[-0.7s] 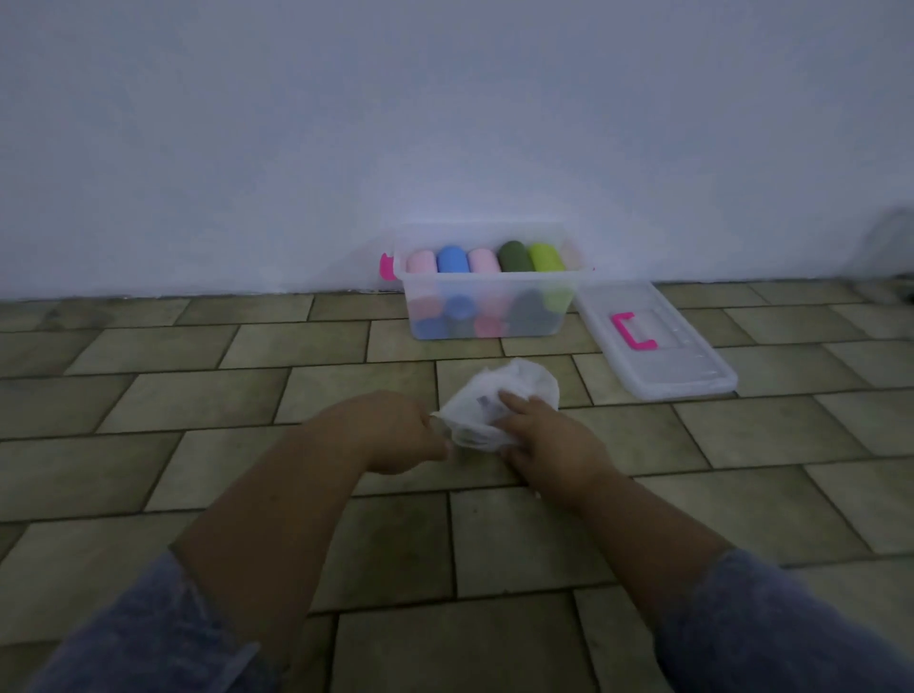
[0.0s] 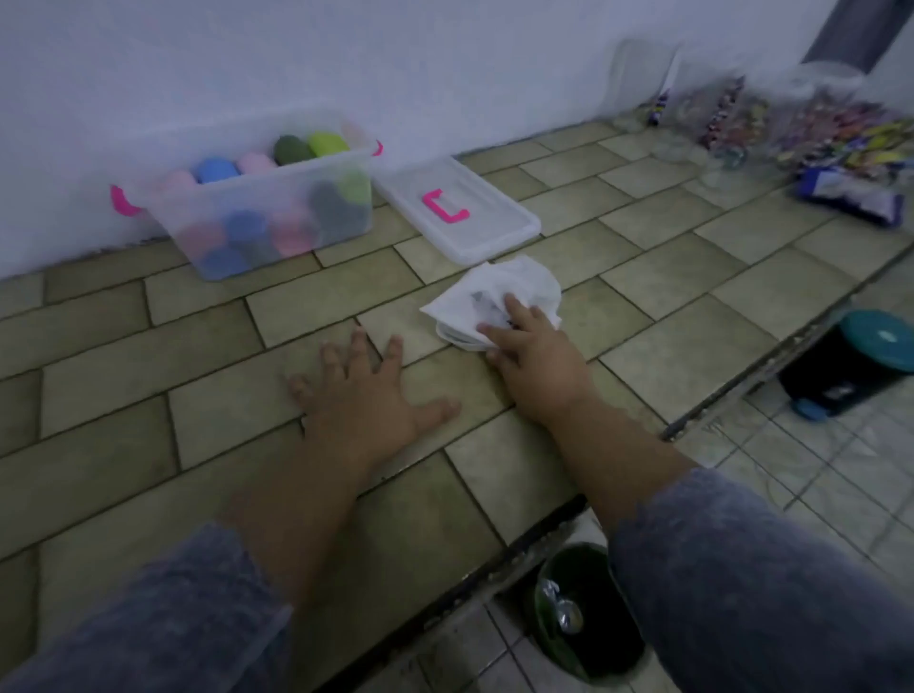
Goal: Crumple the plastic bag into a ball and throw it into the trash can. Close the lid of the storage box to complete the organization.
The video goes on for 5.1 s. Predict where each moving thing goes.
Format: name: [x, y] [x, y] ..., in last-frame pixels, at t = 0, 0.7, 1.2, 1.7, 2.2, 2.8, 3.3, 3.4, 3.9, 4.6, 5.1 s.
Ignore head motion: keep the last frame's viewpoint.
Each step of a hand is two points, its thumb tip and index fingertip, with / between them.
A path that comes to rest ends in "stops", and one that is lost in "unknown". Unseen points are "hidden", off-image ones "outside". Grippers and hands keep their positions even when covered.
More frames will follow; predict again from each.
white plastic bag: [493, 300] [753, 516] [582, 600] [575, 599] [575, 599] hidden hidden hidden hidden hidden hidden
clear box lid with pink handle: [456, 209] [456, 209] [456, 209] [456, 209] [456, 209] [459, 201] [418, 123] [400, 63] [250, 144] [256, 166] [259, 168]
left hand: [462, 396]/[395, 331] [645, 551]/[664, 503] unknown
right hand: [489, 349]/[478, 322] [757, 536]/[748, 539] [595, 595]/[598, 597] [789, 426]/[782, 427] [493, 313]/[512, 280] [439, 250]/[463, 230] [442, 126]/[463, 130] [438, 67]/[454, 64] [340, 154]/[331, 137] [261, 118]/[297, 108] [298, 96]/[330, 101]

